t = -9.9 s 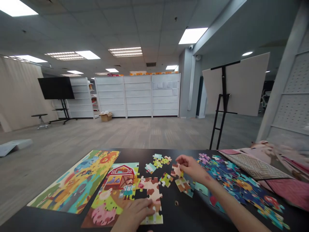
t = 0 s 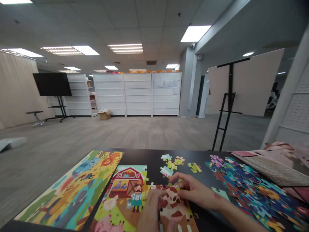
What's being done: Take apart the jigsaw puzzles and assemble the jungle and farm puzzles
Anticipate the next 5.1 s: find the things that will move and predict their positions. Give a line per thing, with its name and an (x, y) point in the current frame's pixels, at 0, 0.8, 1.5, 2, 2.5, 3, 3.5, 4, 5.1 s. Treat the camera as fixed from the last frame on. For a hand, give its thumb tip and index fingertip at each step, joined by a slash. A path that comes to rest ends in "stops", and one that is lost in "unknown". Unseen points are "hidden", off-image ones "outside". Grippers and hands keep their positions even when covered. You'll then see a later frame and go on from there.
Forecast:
green and pink puzzle piece: (180, 161) (180, 161) (180, 161) (180, 161) (180, 161) (180, 160) (153, 193) (148, 206) (151, 208)
cow-patterned puzzle piece: (158, 189) (146, 194) (151, 207) (151, 206) (161, 194) (156, 192) stops
left hand: (167, 214)/(163, 189) (143, 203)/(142, 187) (143, 203)/(149, 197) (143, 217)/(152, 198) (144, 212)/(156, 201) (143, 211)/(154, 203) (139, 208)/(146, 191) (141, 216)/(150, 202) (148, 217)/(150, 215)
right hand: (176, 197)/(171, 185) (171, 189)/(167, 193) (171, 190)/(167, 195) (174, 203)/(164, 200) (172, 195)/(166, 190) (182, 164)/(178, 155) (158, 191)/(158, 188) (164, 202)/(157, 205) (187, 181)/(184, 172)

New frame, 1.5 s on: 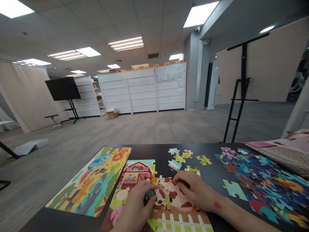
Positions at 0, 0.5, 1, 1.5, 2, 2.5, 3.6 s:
green and pink puzzle piece: (187, 154) (187, 154) (187, 154) (189, 154) (162, 186) (158, 197) (161, 199)
cow-patterned puzzle piece: (161, 198) (161, 197) (170, 187) (165, 184) stops
left hand: (153, 194)/(158, 189) (154, 207)/(162, 190) (155, 203)/(166, 193) (153, 201)/(164, 194) (149, 199)/(155, 183) (152, 206)/(160, 194) (158, 207)/(160, 205)
right hand: (180, 183)/(176, 187) (184, 194)/(173, 191) (181, 187)/(174, 182) (190, 157)/(186, 148) (167, 184)/(167, 181) (173, 194)/(166, 197) (197, 173)/(193, 165)

